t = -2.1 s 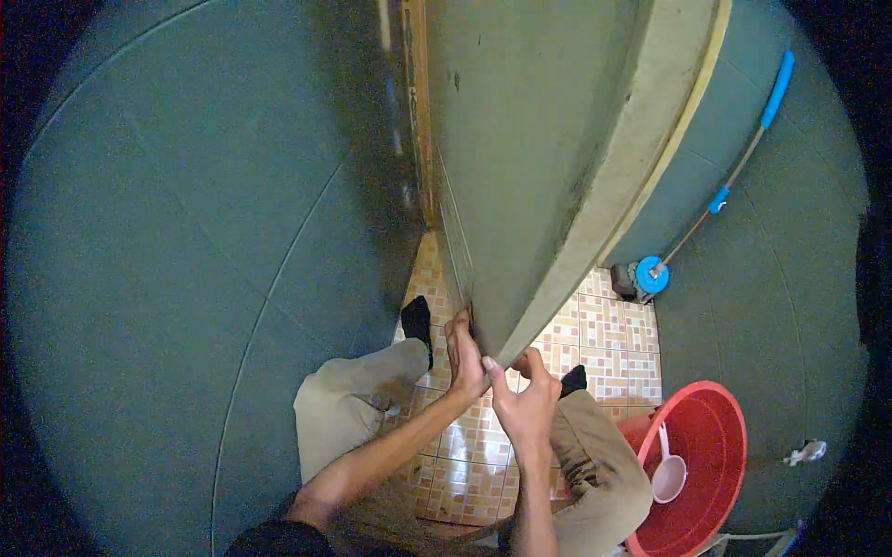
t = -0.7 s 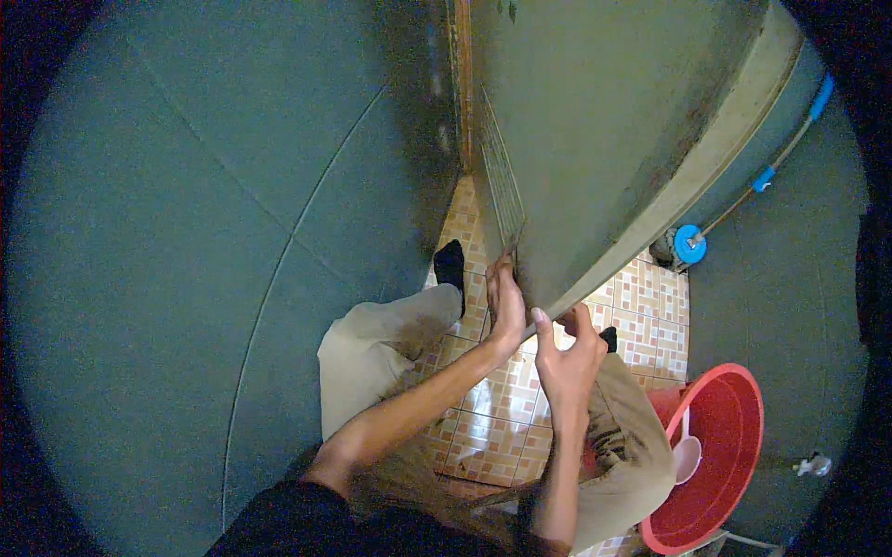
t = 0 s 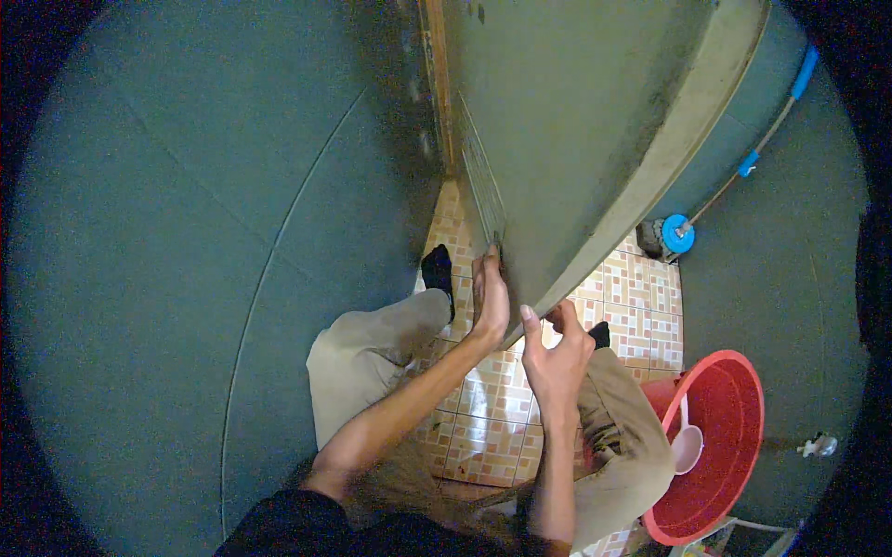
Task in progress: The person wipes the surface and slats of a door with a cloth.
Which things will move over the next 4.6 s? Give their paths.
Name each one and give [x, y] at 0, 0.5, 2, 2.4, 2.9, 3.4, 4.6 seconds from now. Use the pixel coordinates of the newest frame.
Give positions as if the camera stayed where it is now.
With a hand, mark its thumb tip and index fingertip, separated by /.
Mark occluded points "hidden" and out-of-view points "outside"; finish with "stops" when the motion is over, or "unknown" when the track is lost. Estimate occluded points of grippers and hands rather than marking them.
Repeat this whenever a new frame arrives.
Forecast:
green door with vent slats: [564, 132] [563, 139] [552, 181] [563, 184] [575, 170] [580, 167] [567, 168]
small dark cloth: [498, 251] [495, 243] [496, 232] [502, 223] [502, 244] [513, 279] [509, 273]
left hand: [490, 250]/[502, 251] [484, 247]/[494, 243] [488, 240]/[503, 239] [490, 234]/[500, 231] [495, 254]/[507, 246] [513, 286]/[518, 272] [505, 288]/[512, 269]
right hand: [530, 310]/[548, 303] [525, 313]/[545, 299] [533, 322]/[557, 300] [538, 339]/[576, 290] [538, 348]/[575, 294] [553, 343]/[584, 288] [548, 351]/[574, 295]

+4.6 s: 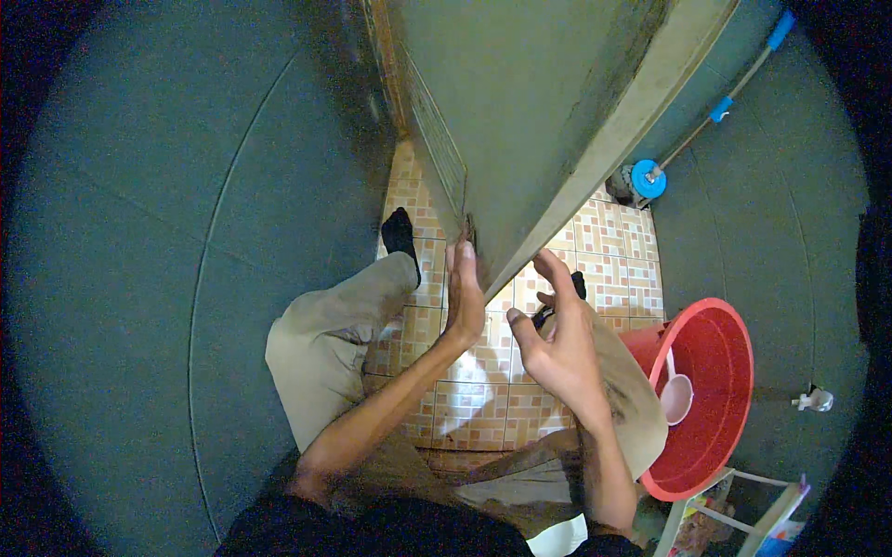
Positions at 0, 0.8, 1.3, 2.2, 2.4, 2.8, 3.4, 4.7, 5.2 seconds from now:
green door with vent slats: [523, 109] [512, 116] [506, 112] [506, 111] [502, 115] [501, 117] [503, 112] [507, 89] [511, 88]
small dark cloth: [470, 230] [477, 226] [466, 253] [480, 226] [471, 228] [471, 224] [477, 224] [476, 221] [471, 230]
left hand: [466, 247]/[473, 226] [466, 250]/[469, 227] [459, 244]/[468, 232] [482, 265]/[469, 217] [478, 261]/[470, 222] [471, 258]/[470, 218] [478, 259]/[473, 220] [478, 259]/[468, 213] [470, 252]/[470, 228]
right hand: [519, 312]/[543, 248] [516, 319]/[541, 252] [512, 319]/[540, 252] stops

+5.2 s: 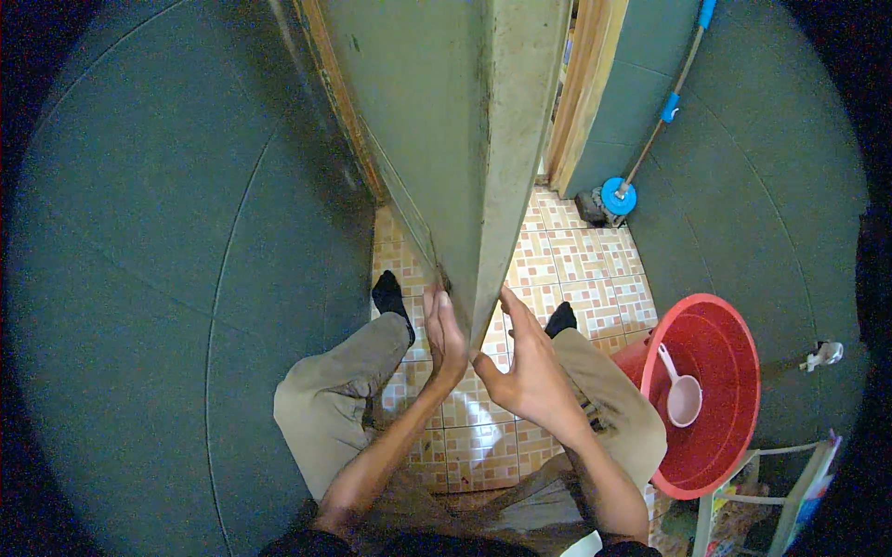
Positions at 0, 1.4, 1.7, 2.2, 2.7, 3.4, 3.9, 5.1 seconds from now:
left hand: [445, 300]/[444, 278] [451, 305]/[440, 267] [440, 299]/[437, 266] [453, 308]/[442, 266] [442, 299]/[445, 274] [443, 298]/[438, 269] [426, 296]/[446, 278] [449, 311]/[438, 270]

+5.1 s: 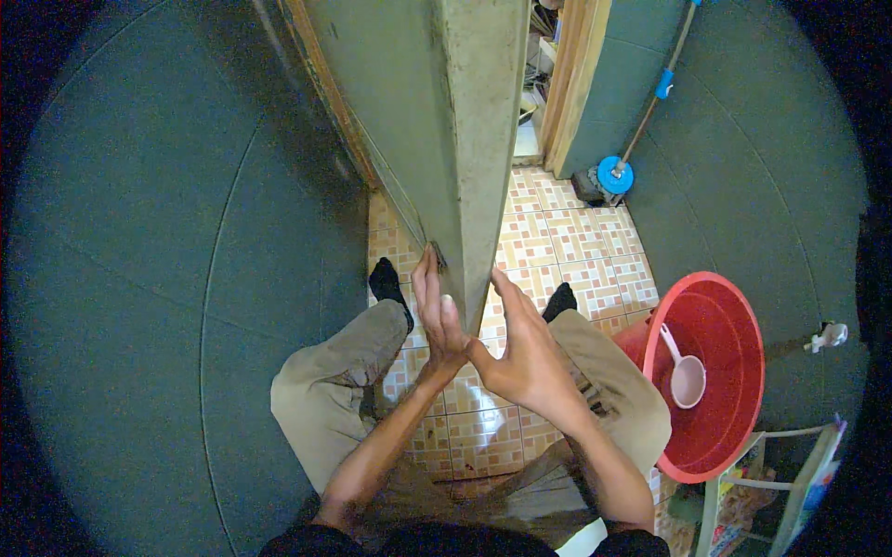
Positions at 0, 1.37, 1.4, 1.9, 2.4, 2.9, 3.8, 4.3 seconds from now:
small dark cloth: [439, 256] [440, 253] [438, 253] [434, 271] [437, 279] [441, 255] [439, 270] [452, 263]

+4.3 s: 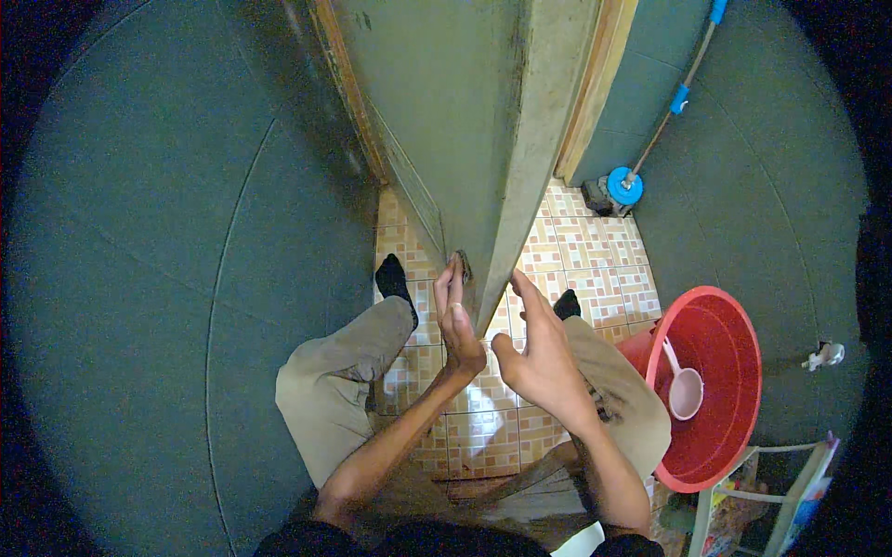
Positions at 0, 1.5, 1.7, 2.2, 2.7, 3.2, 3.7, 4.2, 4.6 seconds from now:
small dark cloth: [464, 265] [468, 263] [453, 264] [461, 261] [452, 272] [446, 266] [466, 254] [459, 254] [452, 265]
left hand: [455, 301]/[455, 260] [481, 304]/[455, 256] [458, 294]/[449, 260] [470, 301]/[450, 255] [446, 278]/[450, 266] [449, 286]/[444, 261] [473, 298]/[454, 248] [456, 281]/[450, 252] [458, 288]/[449, 257]

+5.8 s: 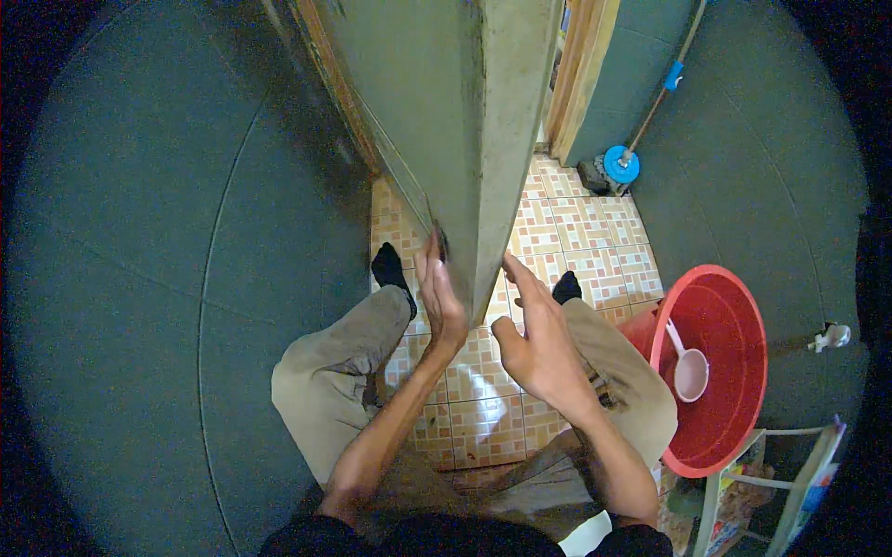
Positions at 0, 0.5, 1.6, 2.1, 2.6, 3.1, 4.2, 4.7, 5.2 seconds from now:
green door with vent slats: [446, 128] [451, 128] [452, 129] [446, 129] [451, 131] [455, 130] [446, 132] [467, 127] [453, 129]
small dark cloth: [442, 242] [446, 257] [451, 242] [451, 277] [458, 238] [446, 243] [446, 244] [455, 244] [444, 246]
left hand: [437, 264]/[436, 234] [446, 273]/[441, 251] [460, 276]/[444, 238] [446, 272]/[444, 251] [468, 295]/[443, 234] [453, 263]/[447, 241] [459, 280]/[437, 236] [460, 263]/[449, 237] [449, 269]/[443, 247]
right hand: [503, 321]/[513, 256] [509, 318]/[514, 253] [511, 319]/[517, 253] [508, 319]/[512, 254] [511, 318]/[515, 252] [512, 318]/[517, 252] [508, 322]/[512, 253] [518, 311]/[528, 244] [509, 319]/[518, 252]

